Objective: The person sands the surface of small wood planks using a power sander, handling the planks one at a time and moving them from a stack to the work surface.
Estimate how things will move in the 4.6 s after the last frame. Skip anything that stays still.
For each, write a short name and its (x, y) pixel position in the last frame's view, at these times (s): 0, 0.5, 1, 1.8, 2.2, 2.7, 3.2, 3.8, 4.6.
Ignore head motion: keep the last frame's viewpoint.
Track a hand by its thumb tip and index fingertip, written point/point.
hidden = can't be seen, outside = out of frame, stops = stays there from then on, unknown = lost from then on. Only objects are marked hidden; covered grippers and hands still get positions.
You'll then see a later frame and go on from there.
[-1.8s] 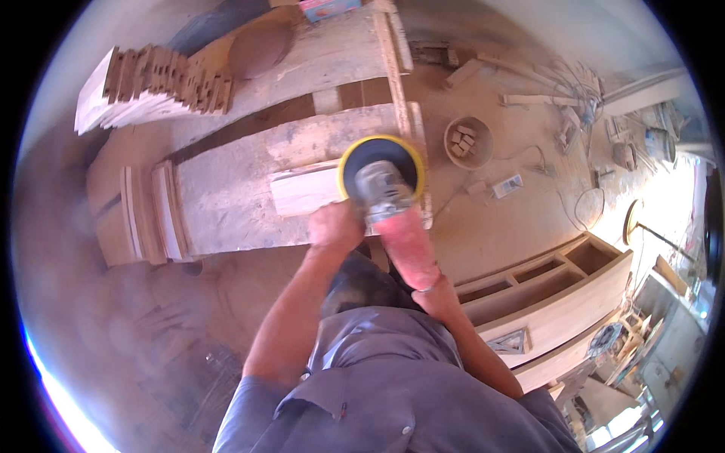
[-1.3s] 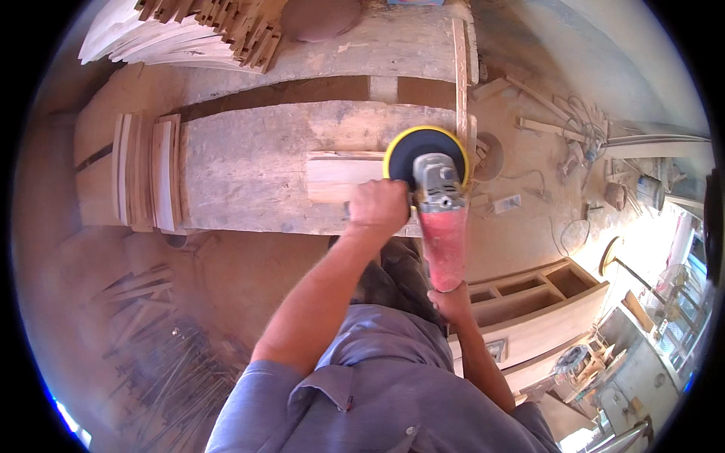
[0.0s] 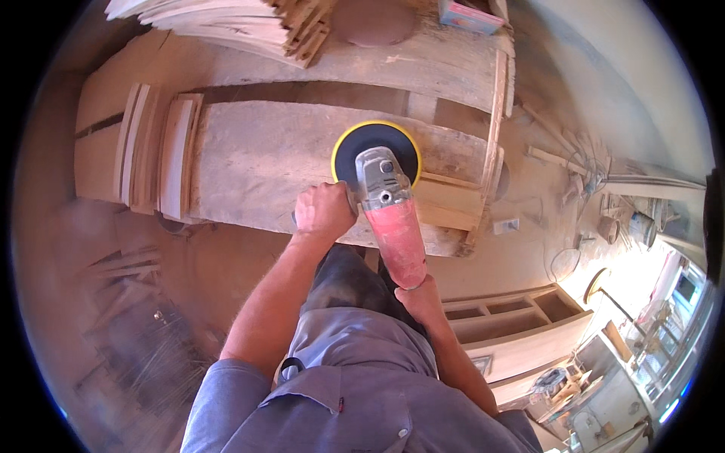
red power sander with yellow-rimmed disc: (387, 200) (413, 221) (410, 230) (377, 240) (459, 275) (410, 246) (462, 246) (433, 258) (410, 221)
left hand: (349, 204)/(344, 200) (365, 222)/(365, 220) (360, 234)/(360, 231) (352, 249)/(339, 239) (426, 269)/(423, 264) (392, 255)/(383, 242) (431, 241)/(427, 232) (408, 262)/(399, 249) (370, 223)/(364, 216)
right hand: (402, 287)/(406, 280) (413, 307)/(418, 308) (413, 311)/(418, 311) (399, 312)/(406, 300) (429, 339)/(434, 336) (419, 320)/(422, 313) (436, 319)/(439, 316) (428, 327)/(431, 323) (416, 301)/(417, 296)

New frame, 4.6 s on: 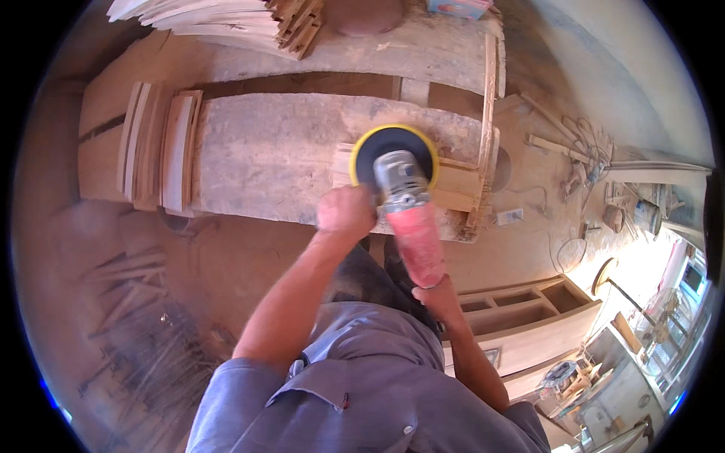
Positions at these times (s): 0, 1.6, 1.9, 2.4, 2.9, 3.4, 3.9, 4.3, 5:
red power sander with yellow-rimmed disc: (408, 205) (266, 257) (259, 291) (259, 294) (255, 291) (285, 260) (433, 211) (401, 191) (409, 197)
left hand: (367, 207)/(361, 200) (249, 280)/(241, 281) (241, 318)/(236, 317) (246, 323)/(244, 320) (243, 322)/(242, 316) (264, 285)/(256, 284) (382, 224)/(379, 216) (360, 205)/(356, 201) (363, 202)/(360, 198)
right hand: (418, 288)/(419, 283) (350, 286)/(353, 255) (417, 196)/(410, 153) (405, 184)/(399, 141) (408, 189)/(389, 147) (365, 299)/(365, 263) (441, 291)/(446, 285) (427, 276)/(431, 277) (419, 280)/(426, 283)

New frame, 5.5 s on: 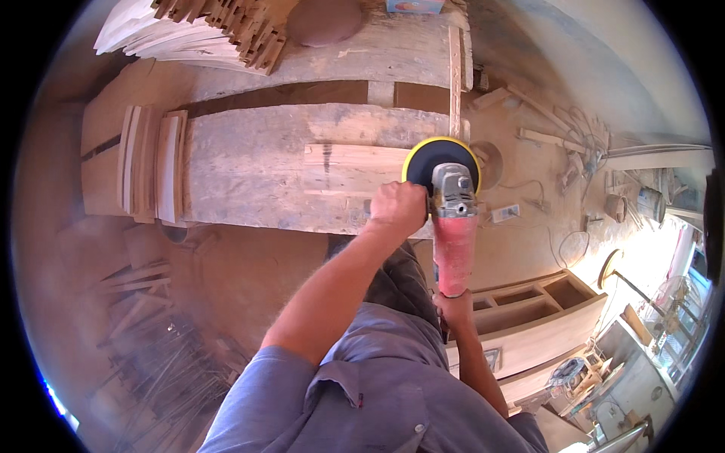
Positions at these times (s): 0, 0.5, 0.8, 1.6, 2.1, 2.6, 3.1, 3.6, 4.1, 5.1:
red power sander with yellow-rimmed disc: (452, 213) (419, 191) (363, 176) (406, 193) (398, 194) (376, 191) (360, 197) (457, 231) (390, 214) (249, 301)
small pale wood plank: (376, 171) (376, 171) (376, 171) (376, 171) (376, 171) (376, 171) (376, 171) (376, 171) (376, 171) (373, 157)
left hand: (413, 207)/(410, 205) (373, 190)/(373, 188) (321, 184)/(322, 184) (357, 189)/(358, 190) (349, 190)/(351, 191) (329, 195)/(329, 194) (318, 201)/(317, 199) (421, 217)/(420, 216) (344, 216)/(340, 212) (235, 328)/(234, 325)
right hand: (437, 297)/(440, 302) (418, 281)/(422, 287) (390, 268)/(395, 272) (403, 284)/(407, 287) (399, 283)/(402, 289) (392, 280)/(396, 287) (380, 282)/(388, 274) (428, 309)/(432, 314) (398, 297)/(403, 293) (382, 194)/(399, 147)

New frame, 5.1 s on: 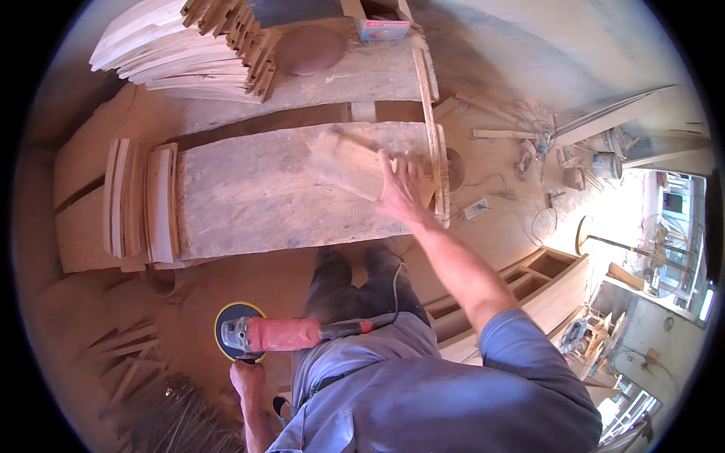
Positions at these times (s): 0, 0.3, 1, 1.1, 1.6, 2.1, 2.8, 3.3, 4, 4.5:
red power sander with yellow-rimmed disc: (263, 334) (264, 332) (264, 317) (269, 306) (368, 230) (357, 204) (377, 197) (355, 206) (451, 207) (363, 211)
small pale wood plank: (368, 168) (363, 186) (376, 188) stops
left hand: (254, 365)/(251, 364) (256, 364)/(252, 362) (253, 347)/(248, 347) (255, 334)/(249, 336) (339, 253)/(329, 250) (330, 220)/(324, 221) (345, 212)/(343, 210) (327, 214)/(321, 213) (419, 204)/(418, 204) (330, 226)/(326, 224)
right hand: (380, 201)/(389, 156) (340, 235)/(349, 197) (372, 210)/(368, 167) (361, 252)/(363, 211) (410, 291)/(412, 280) (410, 264)/(414, 260) (416, 269)/(421, 272) (397, 271)/(400, 264) (450, 284)/(455, 289) (404, 279)/(409, 278)

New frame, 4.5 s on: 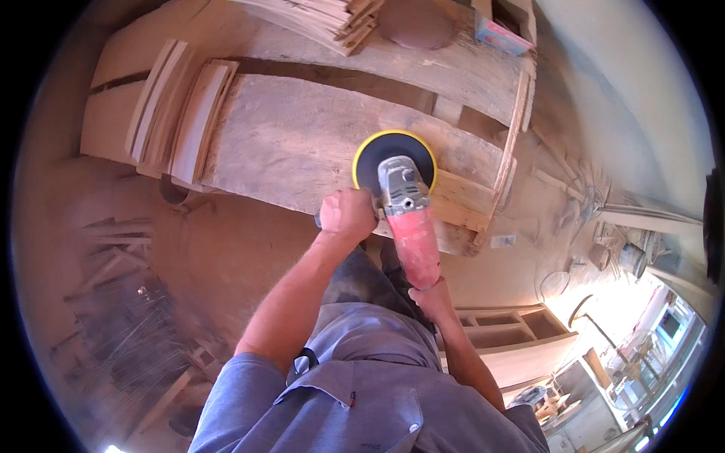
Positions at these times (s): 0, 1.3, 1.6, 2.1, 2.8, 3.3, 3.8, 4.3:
red power sander with yellow-rimmed disc: (406, 208) (477, 258) (410, 239) (472, 262) (410, 203) (292, 228) (241, 272) (266, 297)
small pale wood plank: (428, 195) (428, 195) (428, 195) (428, 195) (428, 195) (428, 195) (423, 180) (325, 25)
left hand: (369, 211)/(365, 207) (455, 250)/(452, 242) (399, 246)/(388, 233) (450, 261)/(443, 251) (383, 211)/(371, 204) (267, 248)/(255, 249) (231, 305)/(229, 305) (268, 331)/(267, 330)
right hand: (415, 288)/(420, 289) (448, 323)/(451, 319) (431, 312)/(432, 304) (455, 327)/(456, 326) (433, 288)/(429, 279) (353, 301)/(362, 287) (434, 209)/(440, 165) (349, 79)/(361, 0)

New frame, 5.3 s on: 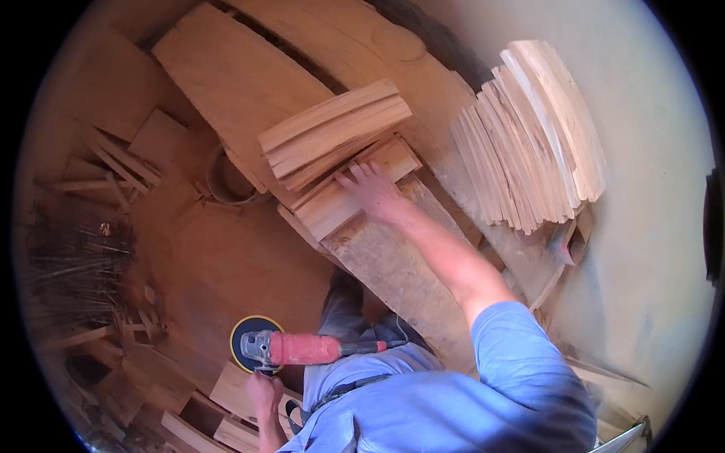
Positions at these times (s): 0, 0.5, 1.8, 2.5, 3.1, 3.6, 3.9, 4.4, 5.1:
red power sander with yellow-rimmed disc: (280, 348) (272, 343) (431, 335) (459, 325) (442, 339) (453, 349) (460, 354) (444, 348) (456, 357)
small grooved wood plank: (357, 188) (394, 238) (476, 334) stops
left hand: (270, 380)/(266, 377) (262, 375)/(258, 370) (407, 332)/(407, 327) (434, 303)/(434, 300) (426, 334)/(424, 328) (440, 340)/(438, 335) (448, 341)/(444, 338) (441, 342)/(436, 336) (461, 354)/(455, 349)
right hand: (370, 202)/(344, 175) (398, 260)/(393, 219) (414, 392)/(411, 384) (428, 388)/(424, 381) (404, 394)/(404, 391) (417, 396)/(418, 398) (421, 399)/(423, 402) (417, 397)/(418, 393) (427, 404)/(426, 399)

